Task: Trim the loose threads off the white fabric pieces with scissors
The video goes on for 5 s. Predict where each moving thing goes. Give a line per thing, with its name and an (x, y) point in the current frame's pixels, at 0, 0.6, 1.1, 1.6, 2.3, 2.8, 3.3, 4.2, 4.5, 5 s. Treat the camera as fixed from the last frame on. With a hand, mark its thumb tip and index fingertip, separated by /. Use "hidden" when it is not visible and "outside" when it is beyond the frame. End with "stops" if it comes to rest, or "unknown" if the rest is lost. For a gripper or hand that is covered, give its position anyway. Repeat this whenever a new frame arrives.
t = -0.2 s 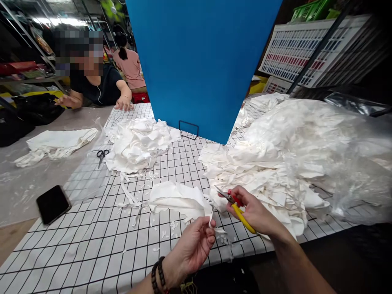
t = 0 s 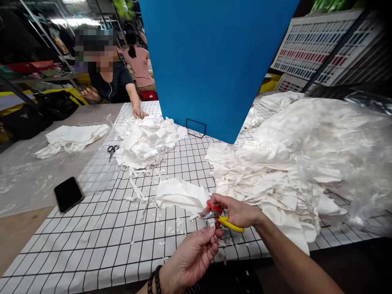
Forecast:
scissors with red and yellow handles: (219, 216) (214, 187) (222, 208) (225, 218) (225, 220) (225, 219) (234, 204) (249, 181) (237, 193) (241, 214)
white fabric piece with straps: (183, 196) (179, 196) (179, 198) (179, 196) (179, 196) (180, 196) (178, 188) hidden hidden hidden
white fabric piece with straps: hidden hidden hidden hidden hidden hidden hidden (230, 199) (221, 187) (224, 190)
left hand: (214, 229)/(217, 228) (194, 212)/(198, 215) (196, 206)/(200, 210) (202, 213)/(207, 216) (203, 214)/(207, 221) (203, 214)/(206, 221) (173, 162)/(173, 166) (237, 187)/(235, 196) (214, 199)/(220, 205) (214, 201)/(220, 208)
right hand: (216, 229)/(216, 211) (203, 189)/(211, 180) (210, 211)/(217, 204) (222, 223)/(226, 213) (219, 222)/(229, 217) (220, 221)/(231, 217) unknown

